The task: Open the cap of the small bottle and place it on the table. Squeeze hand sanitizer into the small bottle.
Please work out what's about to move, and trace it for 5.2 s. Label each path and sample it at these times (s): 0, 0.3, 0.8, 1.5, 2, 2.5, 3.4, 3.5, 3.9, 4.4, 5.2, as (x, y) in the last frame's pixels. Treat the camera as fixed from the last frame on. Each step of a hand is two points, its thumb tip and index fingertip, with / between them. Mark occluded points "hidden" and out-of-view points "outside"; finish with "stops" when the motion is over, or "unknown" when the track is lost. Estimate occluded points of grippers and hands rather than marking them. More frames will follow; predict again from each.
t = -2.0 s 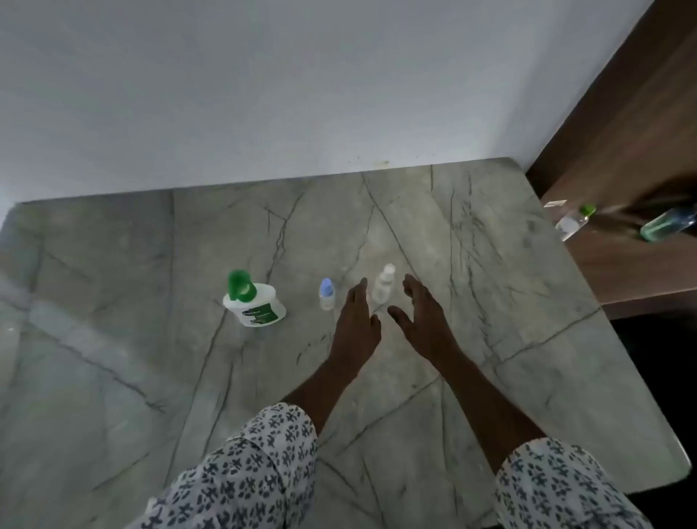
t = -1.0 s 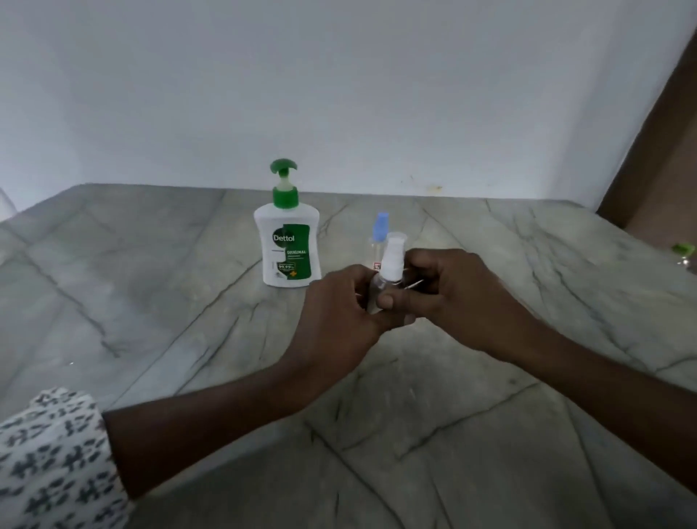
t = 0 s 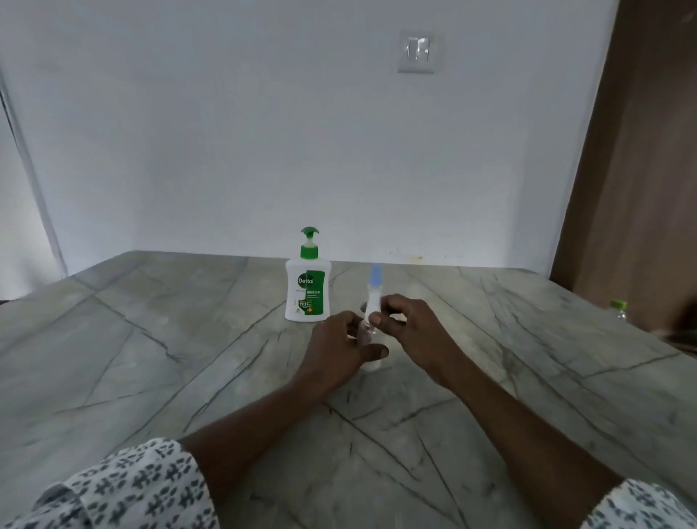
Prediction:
white spray cap with tube: (374, 303) (372, 304) (366, 308) (365, 308) (377, 284) (378, 287) (367, 314) stops
white Dettol bottle with green pump: (308, 287) (308, 287) (308, 287) (308, 287) (308, 287) (308, 287) (308, 287) (308, 287) (308, 287) (308, 287) (293, 320)
left hand: (388, 352)/(369, 338) (388, 350)/(370, 334) (382, 354)/(362, 336) (382, 355)/(362, 336) (381, 353)/(361, 335) (380, 355)/(358, 334) (384, 353)/(363, 329) (384, 353)/(362, 330) (385, 323)/(361, 322) (303, 292)/(266, 266) (314, 313)/(285, 298)
right hand: (372, 316)/(368, 318) (368, 319)/(390, 276) (374, 315)/(393, 273) (364, 322)/(365, 316) (376, 297)/(371, 293) (379, 298)/(384, 291) (378, 319)/(381, 311) (378, 318)/(383, 309) (377, 318)/(384, 311) (398, 308)/(389, 290) (350, 357)/(363, 318)

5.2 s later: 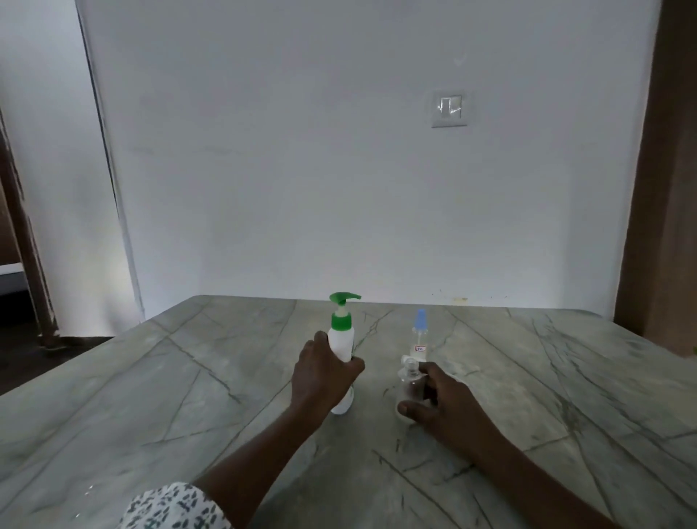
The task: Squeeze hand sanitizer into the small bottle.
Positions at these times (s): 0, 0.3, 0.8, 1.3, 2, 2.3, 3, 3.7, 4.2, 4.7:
small clear plastic bottle: (411, 397) (410, 398) (408, 397) (408, 397) (407, 397) (408, 398) (398, 351) (381, 323) stops
left hand: (361, 359)/(334, 343) (372, 354)/(310, 303) (364, 356)/(350, 335) (373, 343)/(345, 316) (391, 290)/(363, 262) (387, 226)/(364, 262) (377, 249)/(360, 279) (362, 271)/(344, 290) (359, 261)/(342, 289) (356, 265)/(341, 288)
right hand: (398, 405)/(409, 365) (390, 408)/(408, 360) (333, 304)/(342, 282) (332, 300)/(346, 277) (379, 416)/(412, 357) (384, 416)/(415, 356) (375, 361)/(396, 333) (364, 334)/(384, 303) (371, 332)/(388, 304) (373, 330)/(391, 301)

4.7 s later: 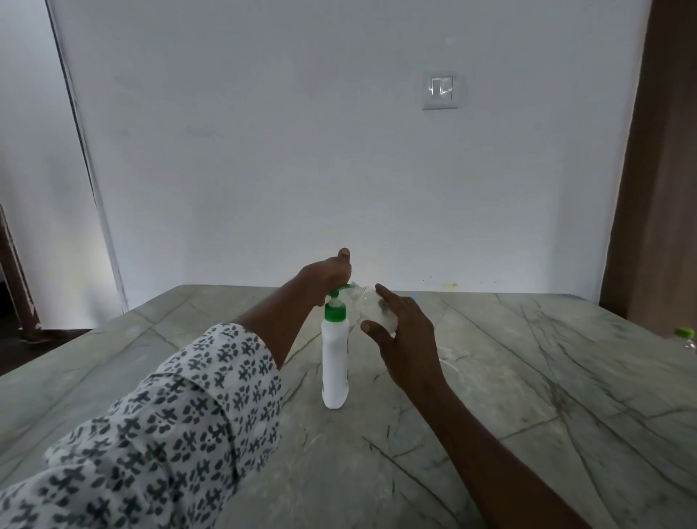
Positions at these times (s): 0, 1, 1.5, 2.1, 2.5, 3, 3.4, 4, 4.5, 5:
right hand: (362, 318)/(380, 288) (389, 320)/(397, 301) (394, 323)/(403, 296) (391, 330)/(402, 302) (397, 327)/(402, 305) (394, 325)/(404, 299) (395, 327)/(400, 304) (397, 324)/(405, 299) (394, 330)/(401, 309) (395, 329)/(400, 307)

